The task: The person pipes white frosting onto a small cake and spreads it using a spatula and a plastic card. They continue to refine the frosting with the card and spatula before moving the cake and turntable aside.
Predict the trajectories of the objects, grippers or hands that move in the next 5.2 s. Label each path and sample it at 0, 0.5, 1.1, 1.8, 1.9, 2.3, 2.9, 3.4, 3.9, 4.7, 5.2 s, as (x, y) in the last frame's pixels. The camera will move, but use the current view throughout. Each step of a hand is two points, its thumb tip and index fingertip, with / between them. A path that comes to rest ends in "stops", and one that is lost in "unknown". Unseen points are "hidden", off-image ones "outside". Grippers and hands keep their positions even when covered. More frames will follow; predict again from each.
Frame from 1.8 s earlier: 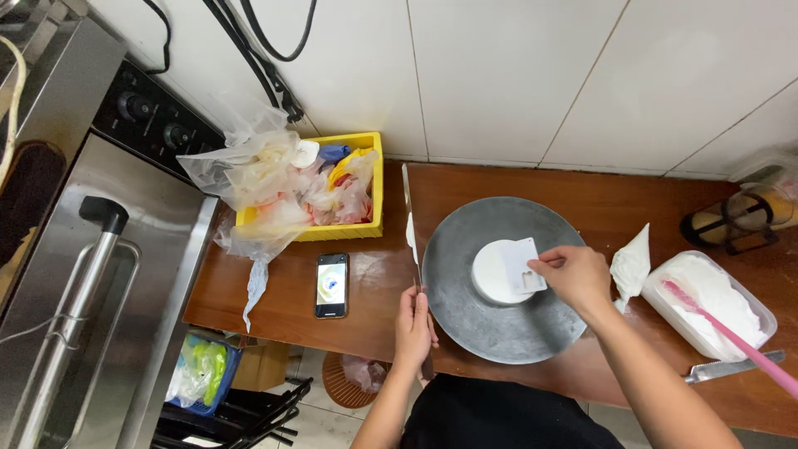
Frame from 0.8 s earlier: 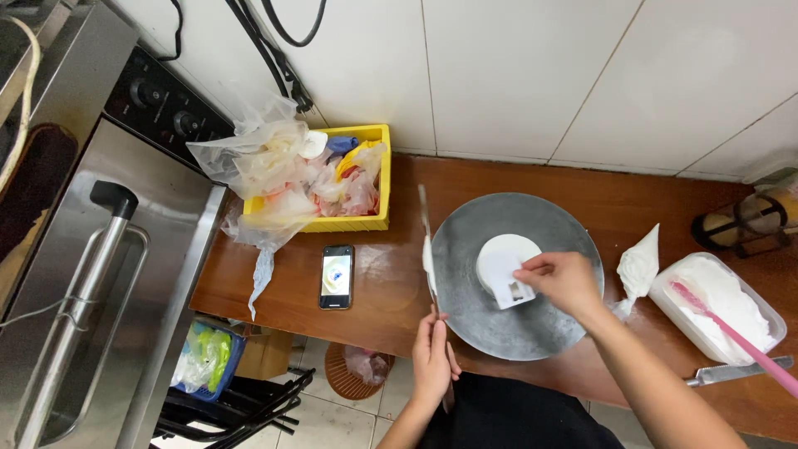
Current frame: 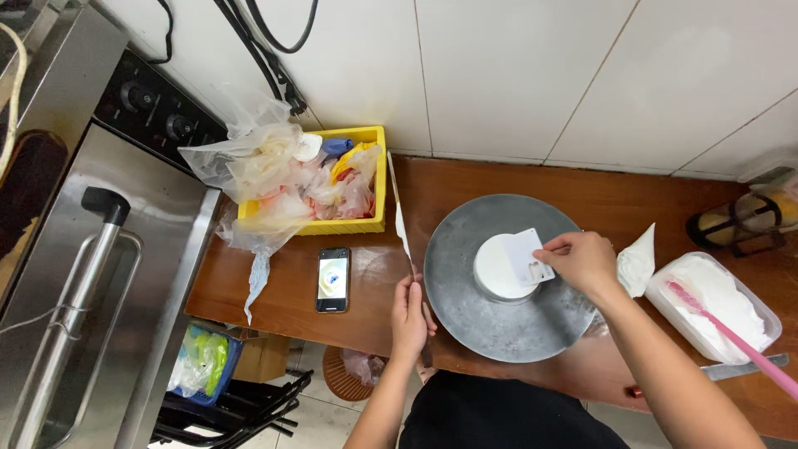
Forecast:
white and pink plastic card: (529, 257) (479, 267) (499, 279) (539, 250) (543, 245) (483, 273) (497, 275) (543, 256) (484, 276) (511, 279) (551, 261)
long metal spatula with brown handle: (407, 249) (485, 281) (428, 282) (410, 253) (416, 252) (483, 281) (427, 279) (417, 255) (492, 282) (431, 277) (414, 262)
left hand: (414, 284)/(423, 277) (473, 333)/(487, 331) (431, 317)/(444, 309) (416, 287)/(424, 280) (421, 293)/(431, 291) (467, 331)/(483, 333) (433, 313)/(446, 309) (422, 291)/(432, 283) (478, 332)/(493, 334) (432, 310)/(442, 305) (419, 302)/(428, 294)
right hand: (537, 255)/(547, 251) (497, 273)/(496, 268) (509, 274)/(516, 269) (548, 248)/(559, 244) (553, 243)/(563, 241) (499, 275)/(501, 271) (505, 273)/(514, 271) (552, 254)/(563, 252) (500, 279)/(501, 275) (519, 276)/(529, 273) (562, 259)/(573, 256)

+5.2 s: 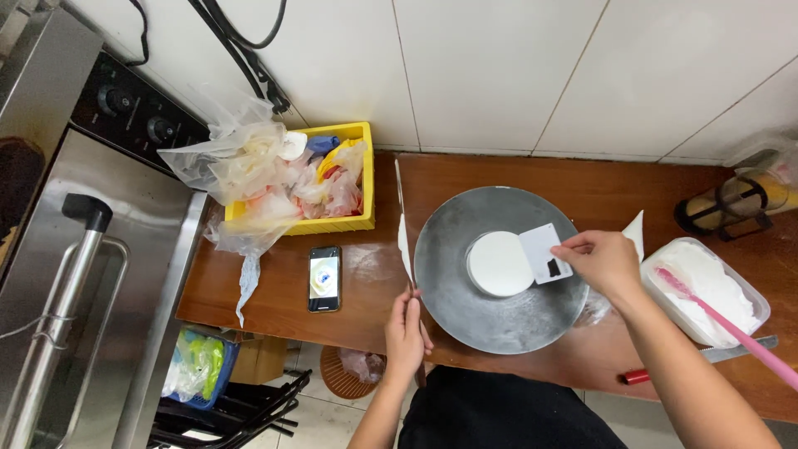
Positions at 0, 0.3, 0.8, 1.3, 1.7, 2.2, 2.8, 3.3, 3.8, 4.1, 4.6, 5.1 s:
white and pink plastic card: (545, 253) (539, 248) (664, 319) (772, 357) (703, 309) (563, 259) (559, 275) (551, 282) (549, 278) (548, 285) (526, 316) (530, 298)
long metal spatula with brown handle: (407, 259) (481, 261) (618, 295) (689, 289) (699, 284) stops
left hand: (413, 299)/(422, 291) (472, 321)/(483, 316) (597, 332)/(603, 334) (649, 319)/(640, 296) (652, 337)/(631, 317) (428, 281)/(431, 283) (480, 354)/(481, 352) (430, 298)/(431, 301) (465, 336)/(462, 353) (462, 333)/(457, 343) (486, 360)/(501, 345) (436, 321)/(444, 315)
right hand: (555, 250)/(566, 247) (558, 258)/(555, 254) (684, 336)/(679, 333) (771, 379)/(776, 380) (707, 332)/(715, 330) (567, 271)/(576, 268) (557, 291)/(569, 287) (550, 299)/(559, 294) (545, 299)/(556, 295) (544, 305)/(556, 301) (544, 325)/(543, 315) (544, 306)/(544, 296)

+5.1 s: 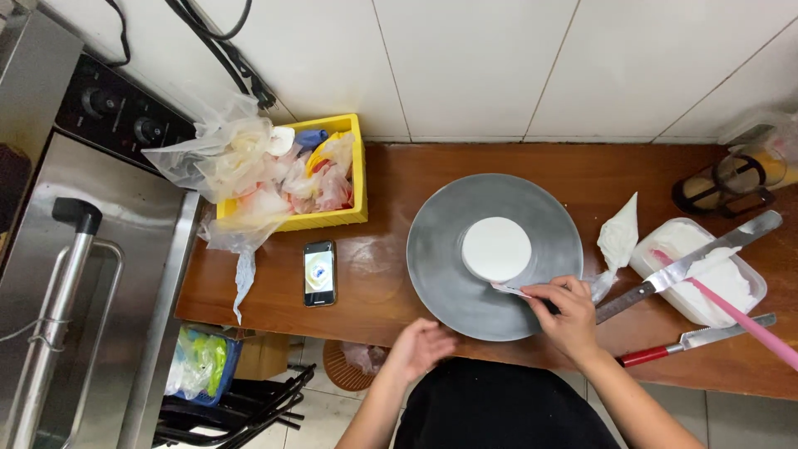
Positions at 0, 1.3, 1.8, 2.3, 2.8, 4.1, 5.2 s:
white and pink plastic card: (512, 291) (513, 279) (525, 274) (527, 269) (532, 271) (534, 264) (533, 275)
left hand: (424, 317)/(433, 310) (378, 276)/(412, 286) (365, 277)/(399, 276) (350, 277)/(392, 268) (351, 271)/(406, 272) (439, 315)/(443, 314) (417, 293)/(421, 287)
right hand: (527, 298)/(526, 288) (531, 284)/(534, 278) (534, 279)/(541, 276) (537, 274)/(544, 271) (539, 276)/(547, 272) (539, 280)/(547, 280) (534, 293)/(543, 293)

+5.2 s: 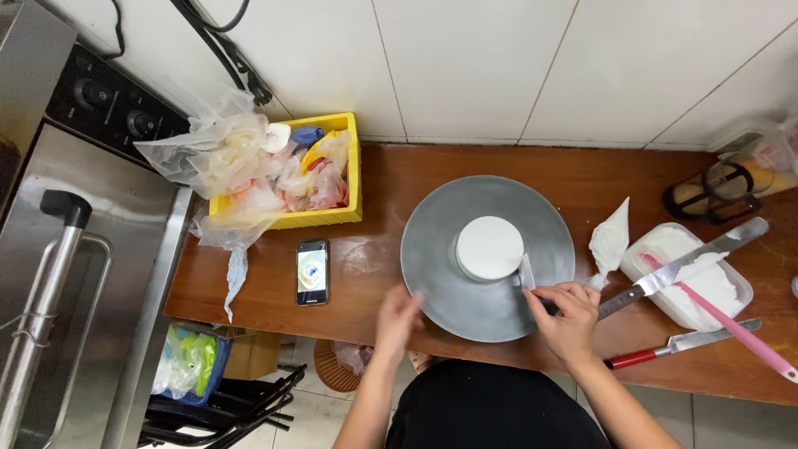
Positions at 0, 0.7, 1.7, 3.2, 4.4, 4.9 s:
white and pink plastic card: (526, 274) (525, 276) (524, 290) (641, 327) (767, 282) (628, 279)
long metal spatula with brown handle: (675, 271) (675, 271) (675, 271) (601, 285) (627, 282) (632, 263)
left hand: (410, 290)/(414, 285) (457, 366)/(456, 372) (428, 314)/(432, 311) (539, 350)/(546, 340) (542, 347)/(541, 329) (543, 328)/(544, 294)
right hand: (527, 293)/(535, 292) (527, 297)/(536, 295) (529, 306)/(539, 306) (660, 348)/(667, 351) (755, 322)/(762, 327) (627, 306)/(637, 302)

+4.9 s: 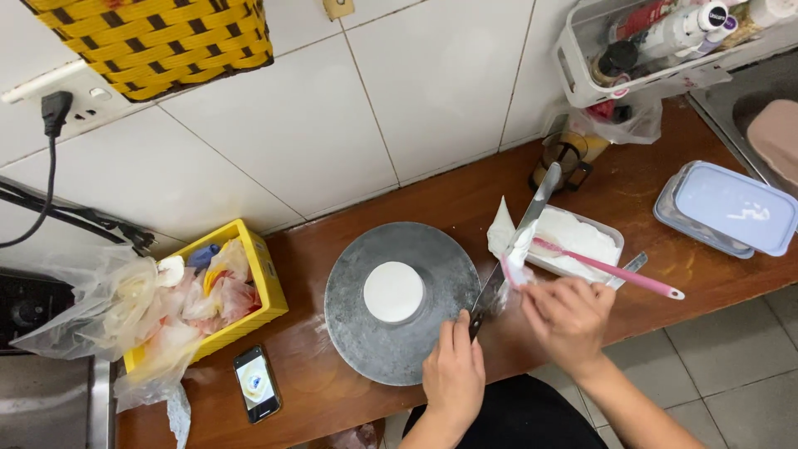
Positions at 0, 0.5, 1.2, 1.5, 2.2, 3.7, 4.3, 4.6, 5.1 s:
white and pink plastic card: (515, 272) (552, 252) (530, 283) (473, 278) (415, 310) (417, 360) (394, 301) (396, 296) (409, 288)
long metal spatula with brown handle: (507, 259) (460, 277) (467, 279) (459, 288) (403, 329) (289, 344) (331, 352) (326, 346) (314, 341)
left hand: (474, 342)/(462, 312) (432, 367)/(418, 347) (449, 355)/(446, 336) (446, 378)/(443, 356) (408, 416)/(418, 377) (364, 387)/(346, 367) (388, 388)/(369, 369) (384, 385)/(364, 364) (375, 378)/(354, 359)
right hand: (525, 295)/(528, 288) (552, 261)/(551, 266) (547, 294)/(531, 284) (495, 285)/(489, 280) (447, 323)/(436, 317) (432, 364)/(432, 354) (401, 294)/(408, 285) (402, 290)/(410, 282) (414, 282)/(422, 274)

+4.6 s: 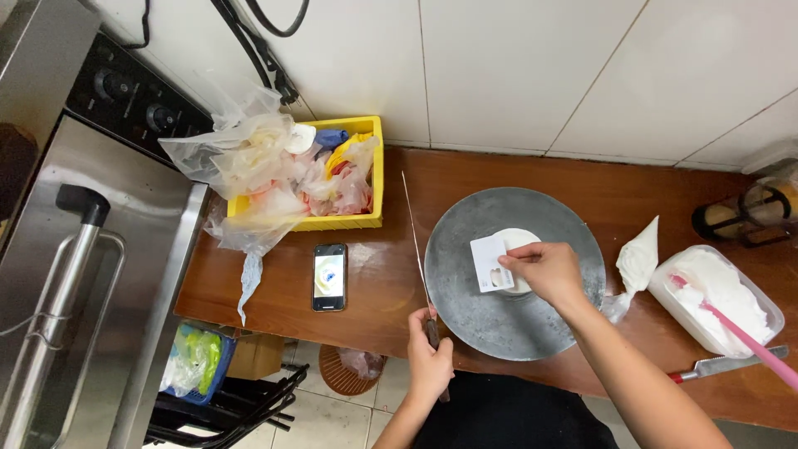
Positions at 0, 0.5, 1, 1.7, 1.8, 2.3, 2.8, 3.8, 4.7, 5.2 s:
white and pink plastic card: (493, 263) (510, 262) (553, 249) (521, 270) (532, 261) (493, 270) (500, 265) (491, 274) (502, 271) (491, 271)
long metal spatula with brown handle: (424, 279) (413, 269) (410, 243) (452, 270) (432, 279) (427, 273) (423, 267) (494, 272) (421, 261) (433, 275)
left hand: (445, 338)/(433, 310) (438, 327)/(424, 301) (433, 305)/(418, 288) (453, 334)/(458, 329) (442, 333)/(444, 328) (434, 315)/(438, 313) (433, 311)/(435, 309) (482, 341)/(487, 338) (431, 306)/(432, 302) (441, 318)/(443, 315)
right hand: (504, 261)/(512, 257) (521, 259)/(530, 255) (568, 249)/(577, 247) (543, 275)/(542, 270) (551, 264)/(552, 260) (505, 266)/(512, 262) (512, 262)/(521, 257) (510, 278)/(509, 272) (512, 270)/(519, 266) (502, 269)/(510, 266)

